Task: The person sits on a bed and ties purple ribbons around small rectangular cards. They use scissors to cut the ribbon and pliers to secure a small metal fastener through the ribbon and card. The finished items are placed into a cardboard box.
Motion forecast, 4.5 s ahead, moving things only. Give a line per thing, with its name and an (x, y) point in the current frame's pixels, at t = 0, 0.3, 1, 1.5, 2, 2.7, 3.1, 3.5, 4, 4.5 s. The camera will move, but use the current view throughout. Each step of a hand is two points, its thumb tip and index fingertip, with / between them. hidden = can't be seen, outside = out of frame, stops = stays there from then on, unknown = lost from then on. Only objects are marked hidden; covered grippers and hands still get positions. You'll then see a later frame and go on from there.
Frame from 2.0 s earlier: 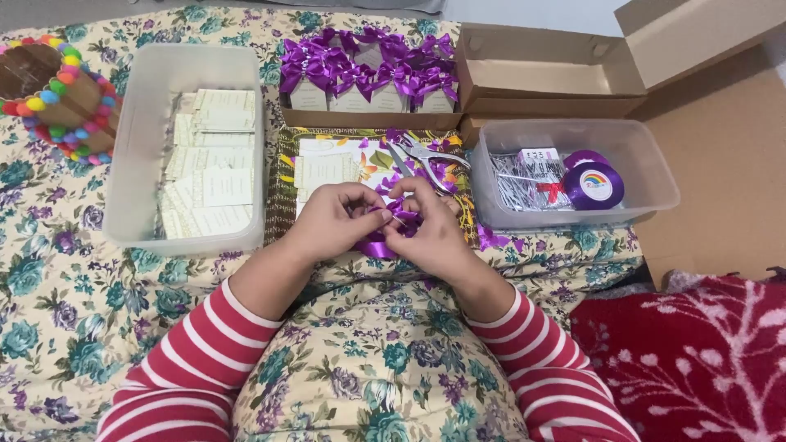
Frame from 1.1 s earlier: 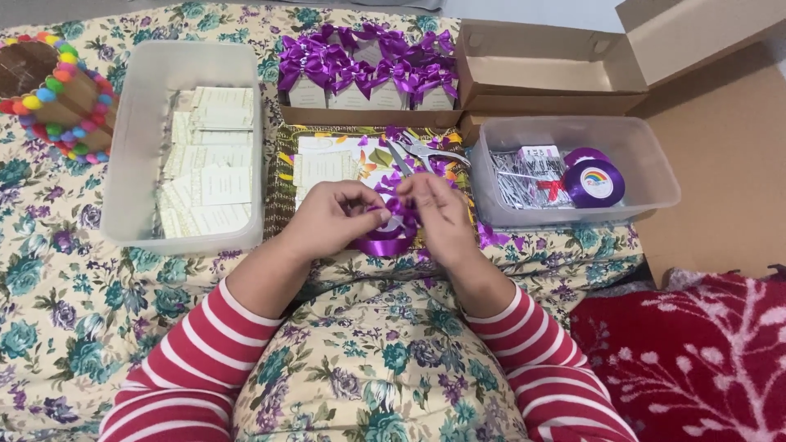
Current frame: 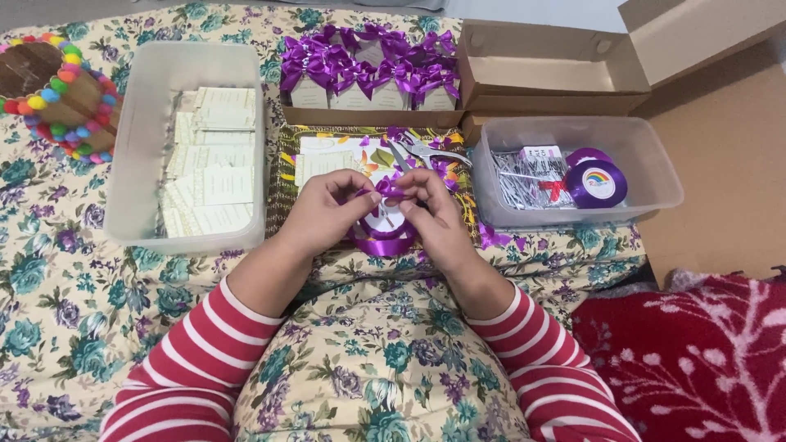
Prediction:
purple ribbon bow: (388, 190) (390, 192) (393, 186) (403, 181) hidden hidden hidden hidden (402, 184) (402, 184)
small cream printed card: (330, 166) (330, 166) (330, 166) (330, 166) (330, 166) (320, 156) (321, 156) (331, 114) (356, 165) (367, 176)
left hand: (378, 198)/(379, 197) (380, 199)/(381, 197) (339, 161)/(364, 167) (310, 154)/(339, 156) (264, 168)/(306, 172) (262, 165)/(308, 173) (264, 166)/(309, 177) (311, 157)/(296, 137) (363, 175)/(354, 178) (372, 188)/(365, 184)
right hand: (400, 208)/(399, 183) (386, 216)/(398, 184) (401, 202)/(421, 176) (431, 178)/(424, 163) (347, 202)/(334, 181) (329, 180)/(325, 145) (332, 158)/(338, 148) (349, 122)/(354, 121) (443, 143)/(432, 129) (434, 162)/(436, 157)

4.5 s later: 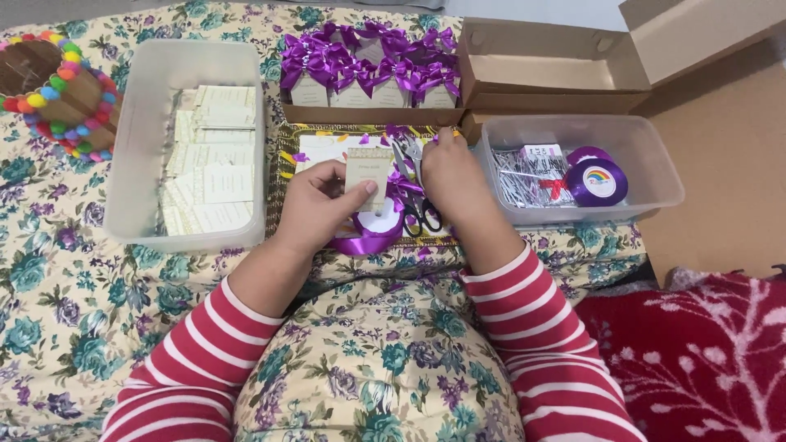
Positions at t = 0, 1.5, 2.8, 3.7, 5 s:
silver hole-punch pliers: (415, 151) (426, 185) (415, 189) (416, 189) (407, 147)
left hand: (372, 188)/(365, 184) (374, 179)/(371, 164) (375, 184)/(376, 171) (375, 185)/(376, 172) (340, 170)/(353, 151)
right hand: (434, 162)/(436, 157) (448, 184)/(441, 172) (441, 199)/(442, 189) (438, 196)/(442, 193) (419, 165)/(420, 145)

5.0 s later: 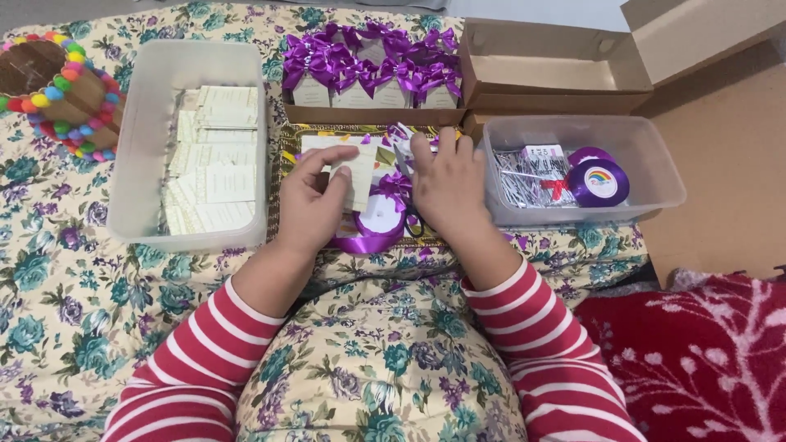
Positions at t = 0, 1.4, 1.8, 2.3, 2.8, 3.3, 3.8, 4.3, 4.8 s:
purple ribbon bow: (395, 185) (395, 185) (395, 185) (397, 185) (409, 155) (410, 160) (403, 163) (384, 168) (379, 177)
small cream printed card: (354, 176) (364, 181) (364, 181) (362, 181) (363, 181) (373, 190) (377, 198) (378, 202) (378, 206)
silver hole-punch pliers: (408, 146) hidden hidden hidden hidden hidden hidden hidden (425, 153)
left hand: (341, 169)/(355, 150) (358, 177)/(358, 152) (357, 177)/(357, 155) (355, 174)/(355, 154) (356, 176)/(356, 155) (371, 189)/(369, 171) (375, 193)/(370, 174) (379, 196)/(370, 174) (382, 202)/(371, 172)
right hand: (421, 164)/(421, 144) (408, 193)/(405, 185) (412, 165)/(408, 162) (405, 193)/(398, 174) (419, 162)/(412, 143) (418, 161)/(420, 150) (412, 163)/(408, 157) (397, 164)/(396, 162) (390, 172)/(385, 159)

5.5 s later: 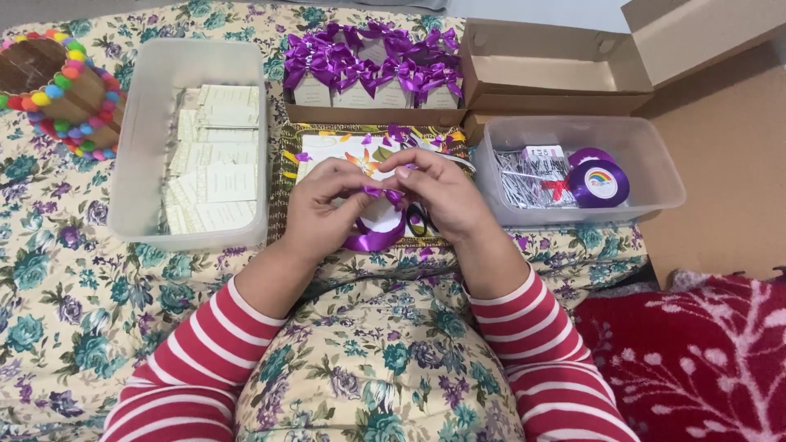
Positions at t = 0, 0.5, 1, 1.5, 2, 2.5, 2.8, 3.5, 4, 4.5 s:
purple ribbon bow: (387, 194) (386, 207) (389, 199) (382, 191) (381, 182) (381, 183) (376, 184) (376, 190) (371, 184) (385, 190)
left hand: (377, 189)/(377, 181) (382, 200)/(387, 199) (384, 198)/(383, 182) (385, 193)/(387, 185) (385, 189)/(385, 179) (384, 192)/(382, 180) (382, 190)/(378, 170) (381, 196)/(379, 185) stops
right hand: (398, 170)/(381, 162) (398, 180)/(374, 170) (399, 177)/(405, 138) (388, 185)/(384, 178) (391, 187)/(402, 146) (389, 190)/(399, 148) (386, 193)/(396, 151) (386, 196)/(387, 158) (388, 191)/(377, 184) (378, 201)/(377, 182)

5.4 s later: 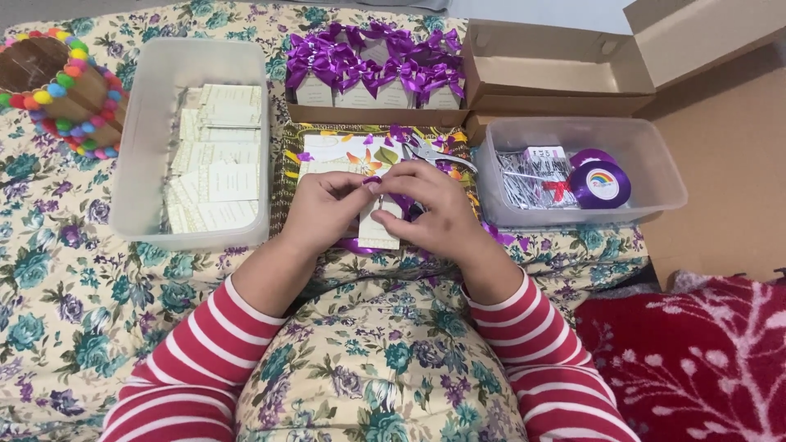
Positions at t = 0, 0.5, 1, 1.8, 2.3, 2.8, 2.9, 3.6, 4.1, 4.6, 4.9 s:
purple ribbon bow: (384, 189) (380, 186) (377, 185) (390, 188) (389, 188) (389, 189) (388, 189) (397, 205) (395, 202) (391, 203) (385, 204)
small cream printed card: (378, 222) (380, 226) (382, 226) (386, 220) (385, 220) (384, 220) (384, 219) (389, 234) (383, 236) (383, 239) (375, 242)
left hand: (373, 190)/(378, 188) (374, 192)/(377, 193) (374, 193)/(378, 194) (379, 194)/(379, 180) (379, 195)/(381, 181) (382, 195)/(383, 181) (381, 195)/(385, 181) (391, 209)/(397, 195) (391, 212)/(391, 191) (387, 218)/(391, 203) (384, 212)/(390, 204)
right hand: (376, 210)/(374, 190) (380, 199)/(374, 188) (382, 197)/(379, 190) (384, 201)/(393, 166) (390, 193)/(388, 183) (390, 191)/(385, 182) (393, 193)/(384, 184) (404, 200)/(400, 199) (403, 185)/(398, 187) (398, 182)/(396, 187) (392, 191)/(390, 196)

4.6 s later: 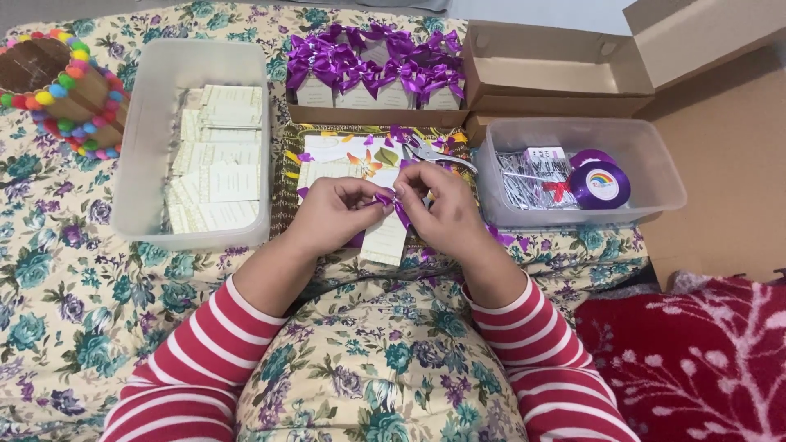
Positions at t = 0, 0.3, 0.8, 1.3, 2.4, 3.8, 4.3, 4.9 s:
left hand: (388, 218)/(392, 203) (385, 212)/(391, 204) (379, 208)/(386, 198) (381, 204)/(386, 199) (379, 205)/(387, 196) (388, 210)/(389, 191) (383, 201)/(385, 193) (382, 198)/(383, 186)
right hand: (399, 182)/(397, 187) (393, 191)/(391, 196) (393, 197)/(390, 193) (388, 194)/(383, 194) (389, 196)/(386, 190) (393, 202)/(397, 180) (390, 197)/(394, 179) (391, 195)/(404, 170)

